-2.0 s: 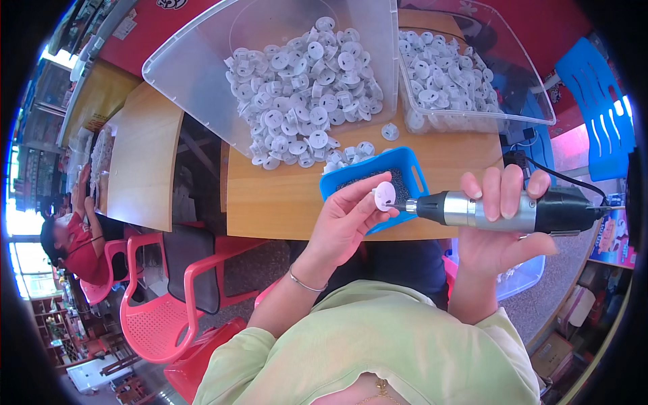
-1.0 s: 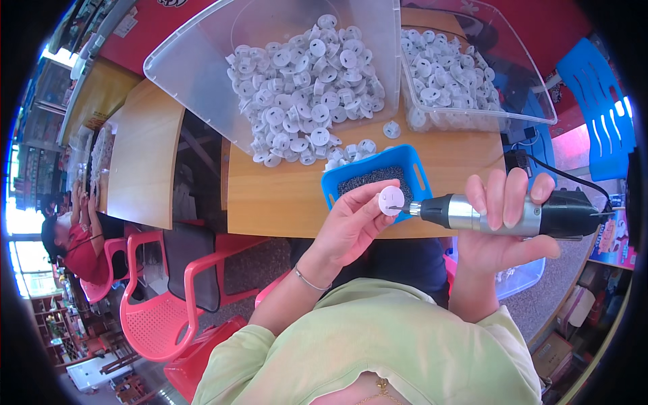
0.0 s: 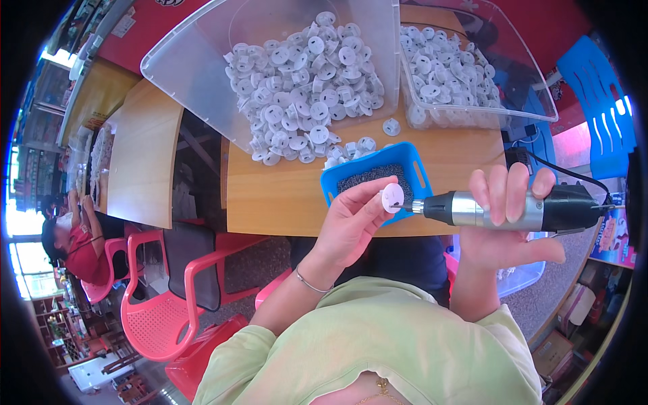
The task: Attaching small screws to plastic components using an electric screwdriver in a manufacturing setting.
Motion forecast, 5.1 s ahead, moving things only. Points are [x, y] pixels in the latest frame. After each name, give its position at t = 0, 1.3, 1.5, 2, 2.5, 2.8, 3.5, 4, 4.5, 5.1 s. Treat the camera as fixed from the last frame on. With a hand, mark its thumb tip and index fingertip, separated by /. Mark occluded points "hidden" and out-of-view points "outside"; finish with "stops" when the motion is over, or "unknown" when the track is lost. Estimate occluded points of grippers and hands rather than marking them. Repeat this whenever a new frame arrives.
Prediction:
black and silver electric screwdriver: [508, 211] [514, 217] [528, 209] [516, 197] [462, 165] [452, 163] [488, 173] [485, 172] [488, 174] [490, 175]
round white plastic component: [391, 127] [391, 127] [391, 127] [391, 127] [391, 129] [361, 116] [365, 199] stops
left hand: [384, 194]/[394, 175] [386, 194]/[400, 179] [384, 184]/[394, 169] [390, 117]/[391, 104] [388, 132]/[394, 126] [368, 118]/[372, 116] [393, 202]/[395, 190] stops
right hand: [565, 264]/[542, 187] [572, 276]/[550, 204] [590, 252]/[567, 193] [569, 226]/[539, 179] [448, 176]/[458, 146] [430, 173]/[445, 144] [549, 172]/[511, 145] [550, 169]/[512, 143] [557, 181]/[516, 145] [560, 197]/[515, 149]

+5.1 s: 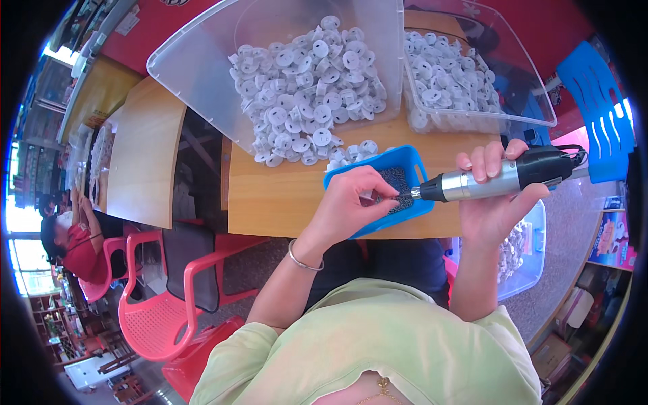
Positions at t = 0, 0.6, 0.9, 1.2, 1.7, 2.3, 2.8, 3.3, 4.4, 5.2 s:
black and silver electric screwdriver: [491, 178] [523, 190] [522, 194] [516, 203] [510, 205] [507, 205] [505, 206] [505, 206] [498, 185] [471, 174]
round white plastic component: [368, 196] [377, 185] [388, 189] [392, 194] [393, 197] [395, 196] [396, 199] [396, 200] hidden hidden
round white plastic component: [369, 147] [369, 147] [369, 147] [369, 147] [369, 147] [369, 147] [369, 147] [369, 147] [369, 147] [358, 137]
left hand: [395, 203]/[397, 191] [364, 176]/[383, 160] [376, 181]/[390, 170] [381, 185]/[394, 179] [383, 189]/[394, 182] [384, 190]/[394, 179] [387, 192]/[396, 182] [386, 195]/[397, 183] [374, 138]/[380, 127] [352, 127]/[366, 127]
right hand: [558, 199]/[515, 153] [588, 219]/[557, 166] [586, 247]/[560, 174] [574, 275]/[553, 186] [570, 277]/[548, 186] [564, 279]/[543, 186] [558, 276]/[538, 185] [560, 272]/[537, 185] [535, 208]/[507, 168] [469, 188]/[463, 156]

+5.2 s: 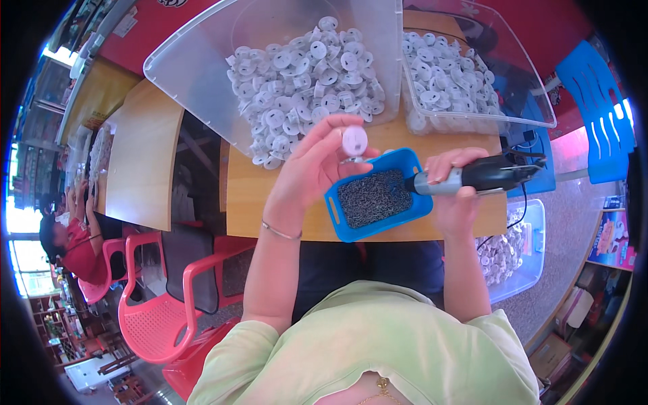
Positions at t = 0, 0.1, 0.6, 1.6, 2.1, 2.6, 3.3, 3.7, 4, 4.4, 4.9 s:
black and silver electric screwdriver: [469, 177] [474, 180] [499, 195] [508, 198] [509, 201] [508, 202] [507, 202] [505, 204] [510, 197] [515, 197] [514, 202]
round white plastic component: [354, 141] [349, 159] [367, 194] [354, 193] [360, 210] [357, 213] [356, 214] [355, 212] [352, 200] [367, 177] [384, 193]
left hand: [348, 130]/[362, 130] [351, 142]/[363, 144] [398, 197]/[395, 191] [387, 189]/[383, 188] [394, 206]/[393, 195] [392, 208]/[392, 192] [395, 217]/[396, 195] [395, 217]/[396, 193] [388, 212]/[383, 170] [356, 171]/[373, 155] [372, 185]/[386, 168]
right hand: [467, 192]/[461, 159] [491, 194]/[474, 159] [556, 227]/[523, 176] [574, 230]/[540, 176] [576, 234]/[544, 179] unknown

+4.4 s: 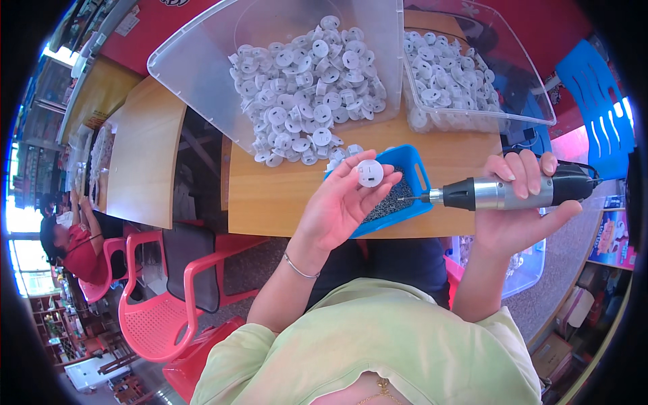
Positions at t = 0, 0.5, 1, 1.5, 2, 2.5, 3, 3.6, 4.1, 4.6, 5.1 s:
black and silver electric screwdriver: [516, 191] [515, 196] [511, 198] [510, 201] [509, 205] [510, 210] [510, 222] [507, 217] [510, 222] stops
round white plastic component: [370, 173] [387, 188] [390, 192] [390, 193] [391, 194] [393, 197] [398, 205] [396, 211] stops
left hand: [359, 166]/[375, 151] [375, 181]/[388, 164] [378, 186]/[389, 167] unknown
right hand: [584, 212]/[555, 168] [586, 229]/[558, 174] [582, 235]/[552, 179] unknown

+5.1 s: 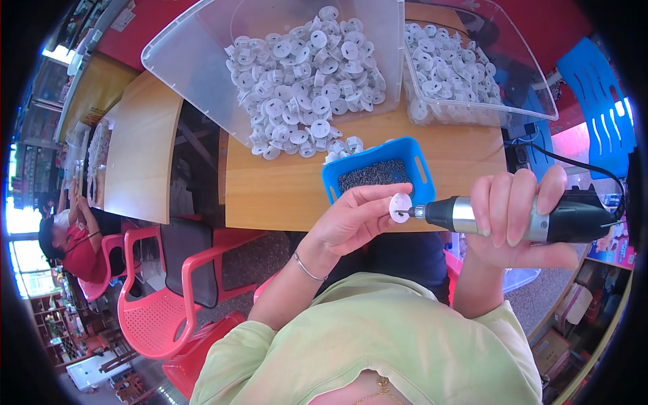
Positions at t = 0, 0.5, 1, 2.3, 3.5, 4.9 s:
black and silver electric screwdriver: [513, 219] [543, 209] [498, 179] [493, 167] [519, 186] [526, 186]
round white plastic component: [400, 208] [410, 154] hidden hidden hidden hidden
round white plastic component: [354, 145] [354, 145] [354, 145] [366, 181] [372, 199] [390, 169]
left hand: [393, 196]/[409, 183] [413, 148]/[423, 128] [356, 122]/[358, 116] [396, 185]/[389, 178] [392, 167]/[392, 177] [376, 159]/[392, 147]
right hand: [574, 272]/[548, 203] [600, 255]/[583, 199] [530, 203]/[501, 157] [557, 180]/[516, 144] [589, 228]/[563, 167] [594, 220]/[566, 166]

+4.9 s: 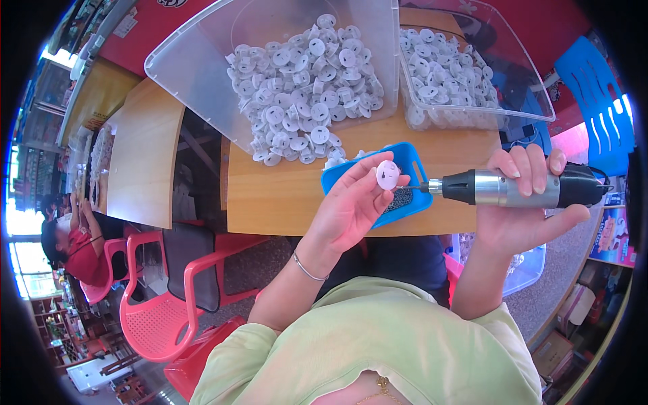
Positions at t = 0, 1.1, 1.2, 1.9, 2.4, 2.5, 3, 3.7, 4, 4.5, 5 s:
black and silver electric screwdriver: [520, 188] [515, 200] [515, 201] [514, 198] [512, 199] [511, 199] [520, 202] [520, 199] [515, 197] [521, 198] [537, 203]
round white plastic component: [388, 174] [396, 186] [396, 186] [396, 189] [397, 193] [397, 193] [398, 198] [402, 197] [403, 198] [404, 200] [440, 100]
left hand: [374, 165]/[389, 152] [384, 180]/[397, 166] [384, 179]/[398, 165] [386, 184]/[399, 169] [388, 186]/[400, 171] [388, 186]/[400, 171] [389, 190]/[401, 179] [391, 190]/[400, 182] [395, 190]/[401, 182] [396, 192]/[401, 187] [429, 106]/[432, 93]
right hand: [589, 219]/[560, 167] [579, 272]/[557, 185] [579, 273]/[557, 186] [578, 257]/[550, 184] [575, 262]/[547, 187] [574, 264]/[548, 188] [583, 261]/[559, 189] [584, 257]/[556, 187] [579, 251]/[550, 184] [584, 250]/[557, 186] [592, 243]/[569, 192]

